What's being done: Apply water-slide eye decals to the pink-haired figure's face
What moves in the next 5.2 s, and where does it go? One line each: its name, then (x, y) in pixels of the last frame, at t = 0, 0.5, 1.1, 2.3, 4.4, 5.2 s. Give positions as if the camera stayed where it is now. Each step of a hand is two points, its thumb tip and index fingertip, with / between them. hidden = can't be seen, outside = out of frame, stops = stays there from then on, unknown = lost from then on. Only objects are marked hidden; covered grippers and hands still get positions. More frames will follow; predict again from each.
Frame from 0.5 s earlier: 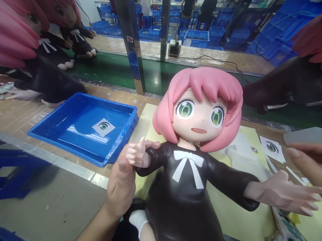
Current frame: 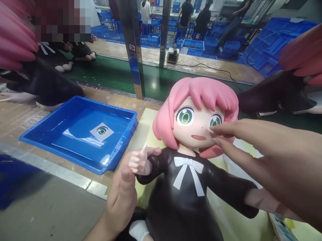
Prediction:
small red mouth decal: (199, 137) (199, 137) (199, 137) (199, 137) (205, 139) hidden
left hand: (121, 163)/(151, 151) (123, 168)/(150, 153) (122, 168)/(151, 152) (129, 172)/(152, 152) (142, 172)/(156, 150) (136, 173)/(156, 149)
right hand: (228, 139)/(219, 141) (221, 134)/(212, 136) (221, 134)/(209, 133) (225, 136)/(215, 133) (216, 135)/(218, 136) unknown

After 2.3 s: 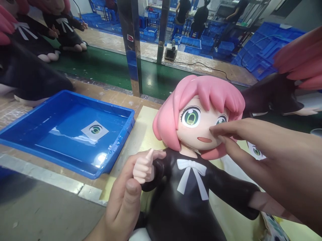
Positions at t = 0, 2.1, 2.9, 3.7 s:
left hand: (129, 180)/(153, 155) (145, 178)/(158, 152) (138, 182)/(159, 152) (99, 153)/(98, 149)
right hand: (233, 138)/(221, 135) (222, 137)/(222, 137) unknown

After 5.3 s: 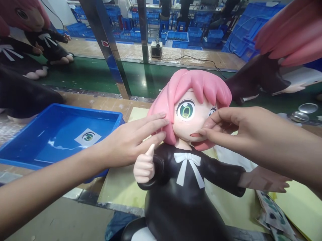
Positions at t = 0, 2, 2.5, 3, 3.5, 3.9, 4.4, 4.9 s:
pink-haired figure in black dress: (188, 163) (177, 162) (176, 165) (174, 165) (174, 165) (174, 164) (176, 170) (175, 170)
small red mouth decal: (197, 135) (185, 133) (185, 133) (181, 133) stops
left hand: (154, 142)/(166, 135) (173, 141)/(184, 128) (173, 145)/(176, 105) (174, 144)/(177, 103) (173, 144)/(176, 104) (174, 146)/(176, 103) (164, 118)/(161, 92) (163, 117)/(161, 93)

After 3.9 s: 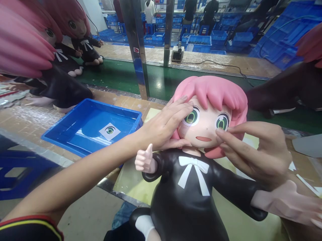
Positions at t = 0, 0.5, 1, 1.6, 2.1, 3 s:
left hand: (192, 150)/(202, 108) (185, 121)/(186, 96) (184, 120)/(186, 97) (184, 120)/(185, 98) (189, 117)/(186, 94) (188, 115)/(185, 95)
right hand: (217, 142)/(219, 130) (285, 146)/(273, 130) (213, 140)/(208, 131) (229, 140)/(232, 132) (216, 145)/(212, 135) (212, 142)/(208, 130)

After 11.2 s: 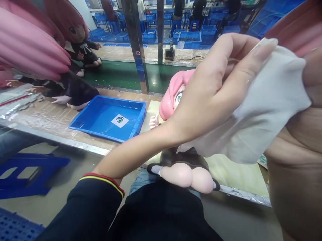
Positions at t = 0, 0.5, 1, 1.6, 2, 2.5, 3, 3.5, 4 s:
white wiping tissue: (257, 110) (260, 112) (262, 113) (251, 113) stops

